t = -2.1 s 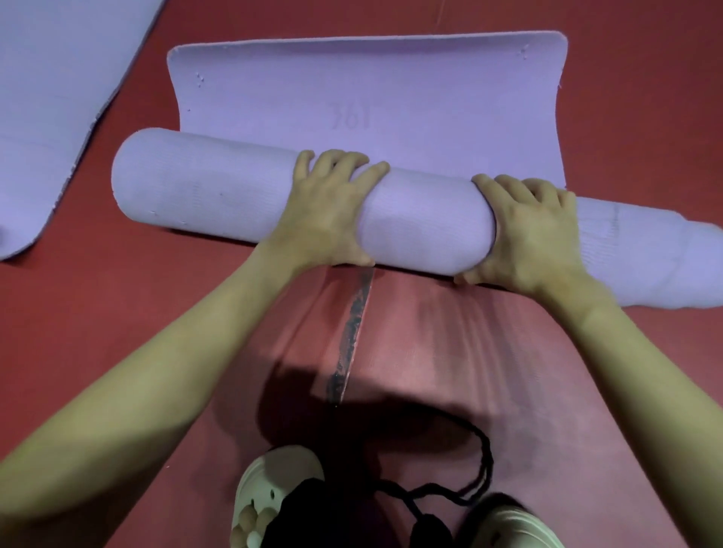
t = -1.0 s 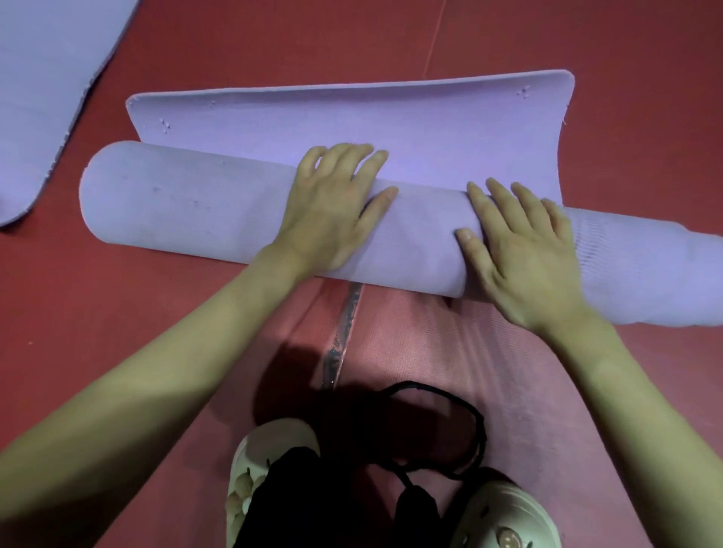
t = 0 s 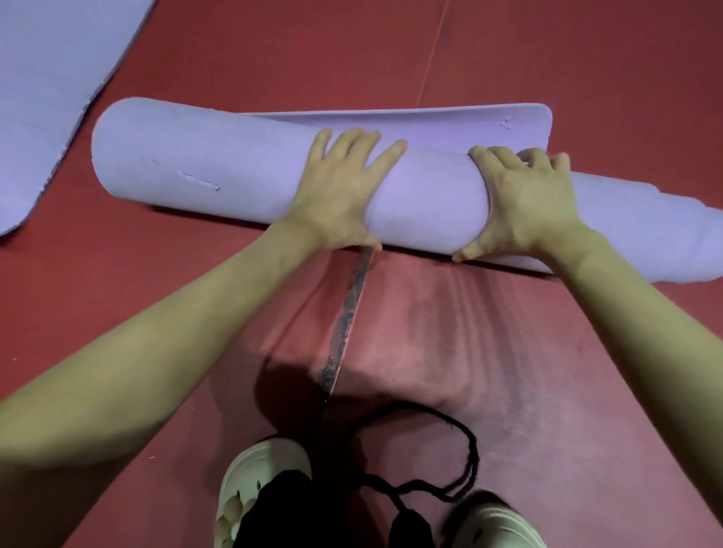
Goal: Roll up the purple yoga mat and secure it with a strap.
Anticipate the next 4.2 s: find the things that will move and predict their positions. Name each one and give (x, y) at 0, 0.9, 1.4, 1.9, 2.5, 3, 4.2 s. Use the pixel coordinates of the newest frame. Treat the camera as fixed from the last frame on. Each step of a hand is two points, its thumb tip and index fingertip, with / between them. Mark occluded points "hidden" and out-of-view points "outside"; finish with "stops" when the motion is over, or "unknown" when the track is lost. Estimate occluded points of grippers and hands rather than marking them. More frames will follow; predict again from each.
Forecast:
purple yoga mat: (407, 194) (417, 274) (423, 283) (418, 298) (414, 287) (433, 286) hidden
black elastic loop strap: (416, 450) (416, 450) (416, 450) (416, 450) (419, 444) (478, 402) hidden
left hand: (376, 251)/(396, 140) (442, 211)/(426, 192) (482, 236)/(476, 228) (492, 354)/(484, 261) (493, 329)/(484, 257) (488, 348)/(488, 253) unknown
right hand: (457, 268)/(476, 159) (500, 312)/(531, 249) (545, 311)/(565, 266) (542, 318)/(568, 276) (450, 429)/(460, 402) (539, 391)/(546, 372) unknown

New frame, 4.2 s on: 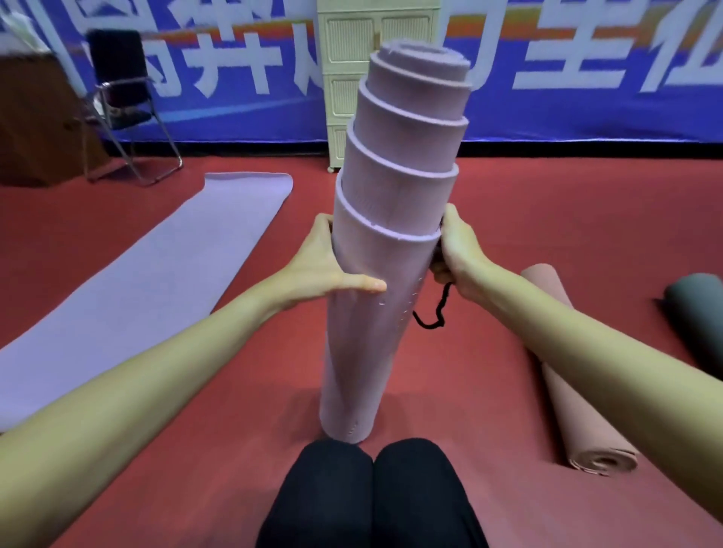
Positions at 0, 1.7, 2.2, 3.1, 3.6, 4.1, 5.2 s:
purple yoga mat: (378, 254) (424, 317) (427, 324) (354, 352) (359, 355) (369, 357) (380, 366)
black elastic loop strap: (434, 311) (501, 248) (430, 174) (424, 262) (421, 306) (437, 302) (397, 214)
left hand: (388, 288)/(353, 229) (412, 230)/(406, 259) (385, 270)/(383, 276) (313, 240)/(320, 250) (319, 262)/(331, 254) (326, 258)/(331, 266) (381, 271)/(368, 236)
right hand: (441, 218)/(445, 233) (435, 156)/(446, 174) (404, 216)/(444, 204) (313, 233)/(326, 220) (352, 223)/(381, 253) (354, 228)/(382, 253) (424, 213)/(405, 202)

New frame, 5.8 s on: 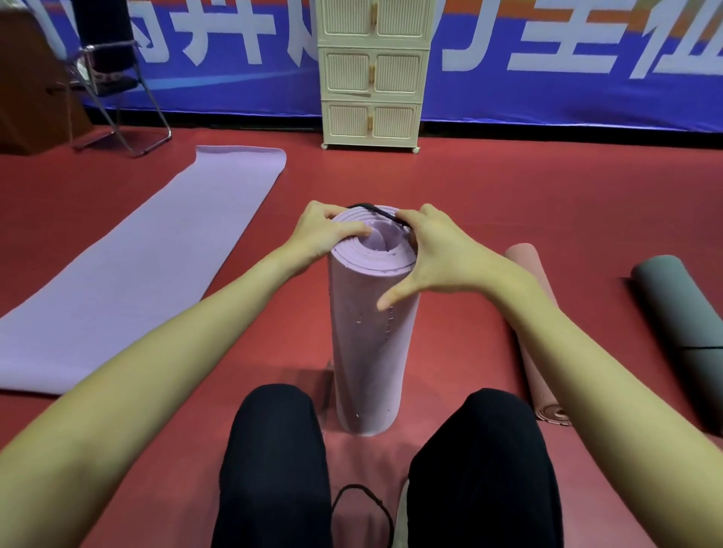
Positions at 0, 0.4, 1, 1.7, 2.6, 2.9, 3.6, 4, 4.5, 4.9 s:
purple yoga mat: (372, 322) (373, 321) (366, 319) (364, 307) (364, 307) (364, 307) (364, 307) (364, 300) (408, 260) (444, 255)
black elastic loop strap: (382, 215) (374, 219) (365, 239) (367, 270) (367, 259) (362, 305) (362, 345) (362, 345) (402, 302) (418, 228)
left hand: (369, 231)/(360, 238) (329, 200)/(340, 218) (349, 276)/(331, 232) (324, 272)/(323, 257) (312, 244)/(316, 254) (309, 301)/(313, 311) (315, 311)/(317, 322) (351, 211)/(347, 234) (404, 228)/(404, 225) (434, 262)/(431, 233)
right hand: (377, 310)/(385, 232) (389, 288)/(409, 235) (375, 286)/(416, 263) (403, 312)/(392, 277) (413, 249)/(424, 256) (408, 301)/(416, 311) (418, 321)/(417, 328) (408, 213)/(397, 247) (429, 232)/(432, 230) (449, 271)/(461, 246)

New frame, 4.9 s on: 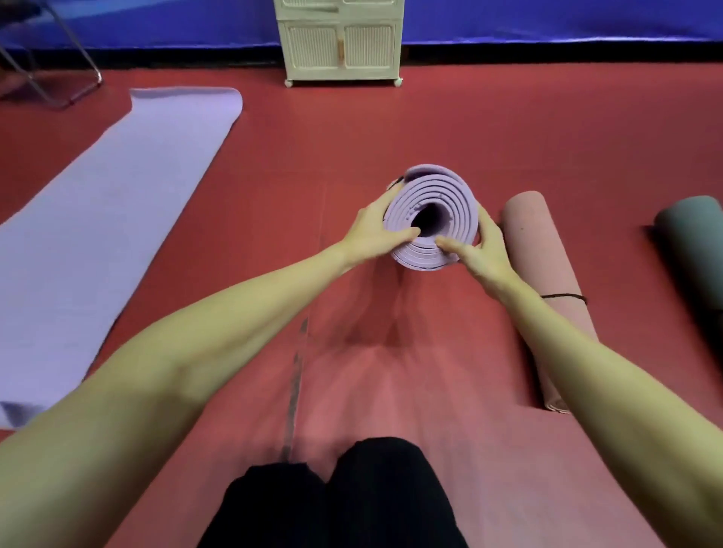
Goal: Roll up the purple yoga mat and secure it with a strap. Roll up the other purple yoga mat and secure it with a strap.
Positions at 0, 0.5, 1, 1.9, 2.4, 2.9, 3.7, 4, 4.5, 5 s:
purple yoga mat: (430, 218) (420, 278) (406, 274) stops
purple yoga mat with alignment lines: (107, 215) (107, 215) (107, 215) outside (12, 321) (77, 322) (130, 349) (132, 352) (153, 377) (167, 382)
black elastic loop strap: (395, 182) (420, 268) (414, 286) (414, 286) (414, 286) (414, 286) hidden hidden hidden hidden
left hand: (415, 235)/(410, 191) (410, 339)/(409, 337) (343, 318)/(345, 311) outside outside (148, 398)/(144, 394) (73, 439)/(67, 423) (82, 441)/(77, 428) (116, 470)/(107, 463) (130, 469)/(125, 468)
right hand: (437, 246)/(454, 207) (449, 360)/(456, 334) (409, 333)/(410, 327) (68, 409)/(70, 384) (76, 419)/(82, 384) (207, 374)/(206, 365) (208, 382)/(202, 367) (211, 391)/(212, 375) (237, 416)/(241, 406) (249, 425)/(250, 422)

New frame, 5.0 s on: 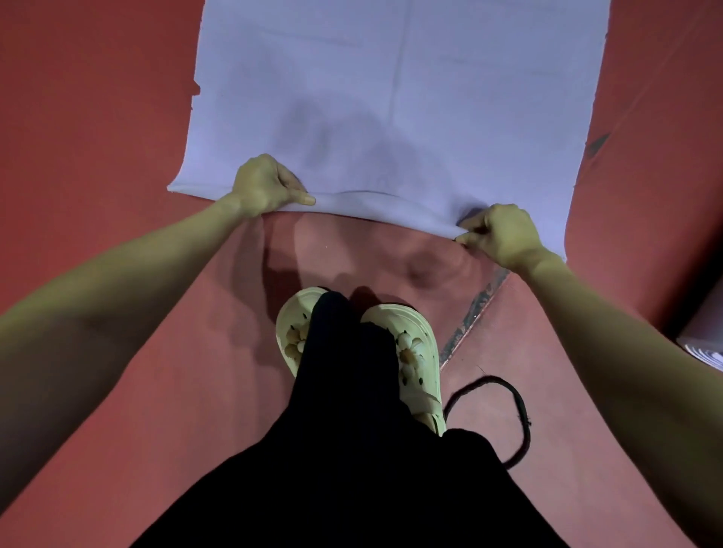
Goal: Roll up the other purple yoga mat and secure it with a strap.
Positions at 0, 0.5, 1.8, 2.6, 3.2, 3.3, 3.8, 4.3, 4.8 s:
purple yoga mat with alignment lines: (393, 113) (395, 123) (397, 106) (395, 110) (394, 106) (394, 104) (396, 104) (398, 103) (405, 127)
left hand: (314, 202)/(307, 196) (315, 200)/(298, 189) (309, 188)/(311, 183) (317, 177)/(303, 178) (317, 162)/(308, 157) (314, 160)/(310, 154) (315, 171)/(305, 157) (319, 161)/(301, 149) (327, 188)/(313, 186)
right hand: (461, 241)/(459, 236) (462, 229)/(471, 227) (471, 209)/(476, 187) (462, 211)/(467, 181) (468, 189)/(469, 174) (466, 191)/(470, 175) (445, 195)/(466, 178) (450, 179)/(466, 173) (458, 218)/(469, 207)

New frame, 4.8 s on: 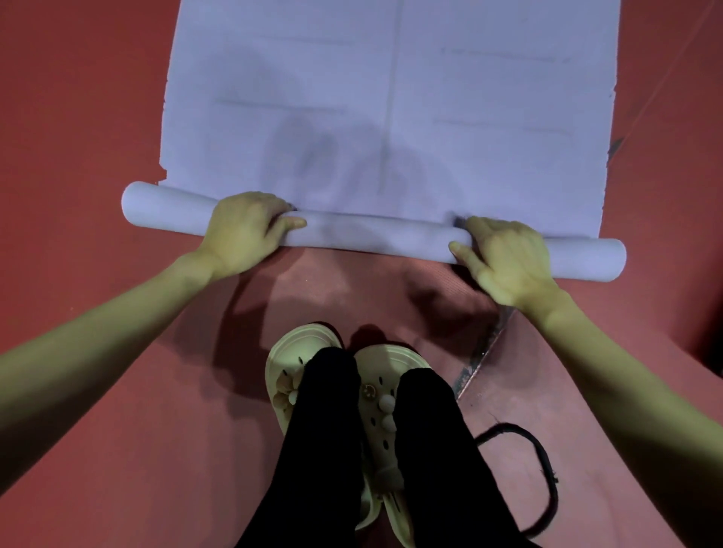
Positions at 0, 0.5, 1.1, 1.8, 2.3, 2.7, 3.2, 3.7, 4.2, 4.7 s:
purple yoga mat with alignment lines: (386, 141) (389, 144) (391, 122) (390, 95) (392, 79) (393, 64) (394, 45) (395, 99) (394, 167) (397, 160)
left hand: (302, 214)/(289, 211) (303, 213)/(274, 173) (310, 192)/(295, 186) (321, 175)/(299, 164) (320, 140)/(310, 135) (326, 135)/(313, 120) (328, 111)/(313, 102) (341, 183)/(313, 150) (340, 248)/(327, 226) (352, 238)/(328, 212)
right hand: (456, 242)/(468, 228) (438, 244)/(474, 229) (438, 201)/(468, 189) (415, 172)/(446, 165) (412, 173)/(446, 156) (416, 140)/(435, 131) (406, 153)/(430, 110) (414, 194)/(436, 158) (408, 263)/(422, 227) (407, 227)/(409, 210)

